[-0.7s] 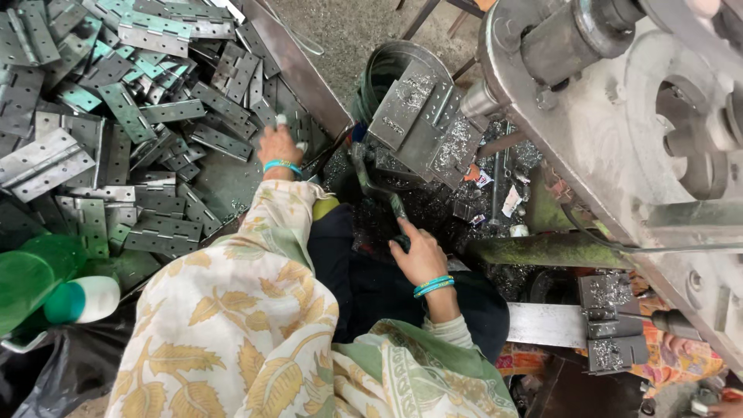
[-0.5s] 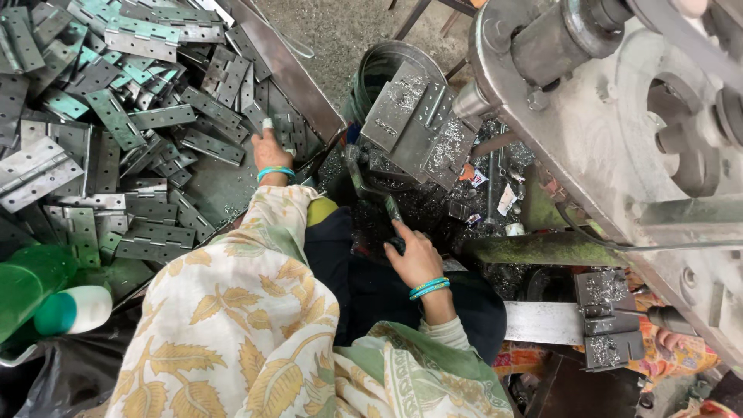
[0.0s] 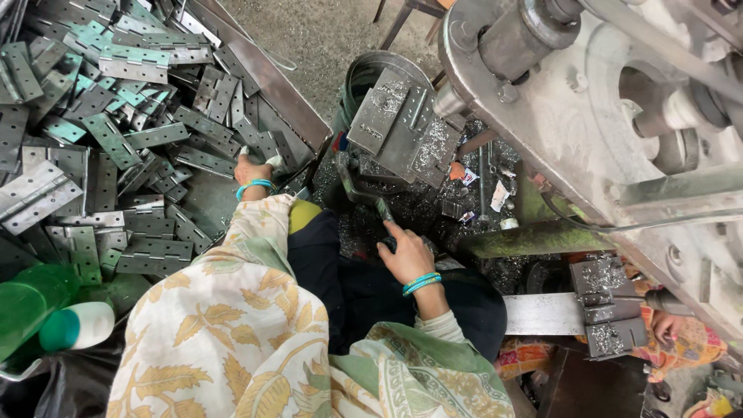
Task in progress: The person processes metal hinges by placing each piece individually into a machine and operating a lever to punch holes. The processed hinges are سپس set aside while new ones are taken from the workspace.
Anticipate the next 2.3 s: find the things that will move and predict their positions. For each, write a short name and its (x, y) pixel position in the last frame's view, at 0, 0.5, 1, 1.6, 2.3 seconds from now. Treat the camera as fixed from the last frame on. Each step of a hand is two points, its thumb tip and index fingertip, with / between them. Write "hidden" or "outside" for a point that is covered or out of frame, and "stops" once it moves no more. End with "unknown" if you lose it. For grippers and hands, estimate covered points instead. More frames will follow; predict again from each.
left hand: (276, 161)/(242, 145) (274, 162)/(241, 144) (265, 162)/(237, 149) (251, 164)/(237, 152) (252, 173)/(236, 163)

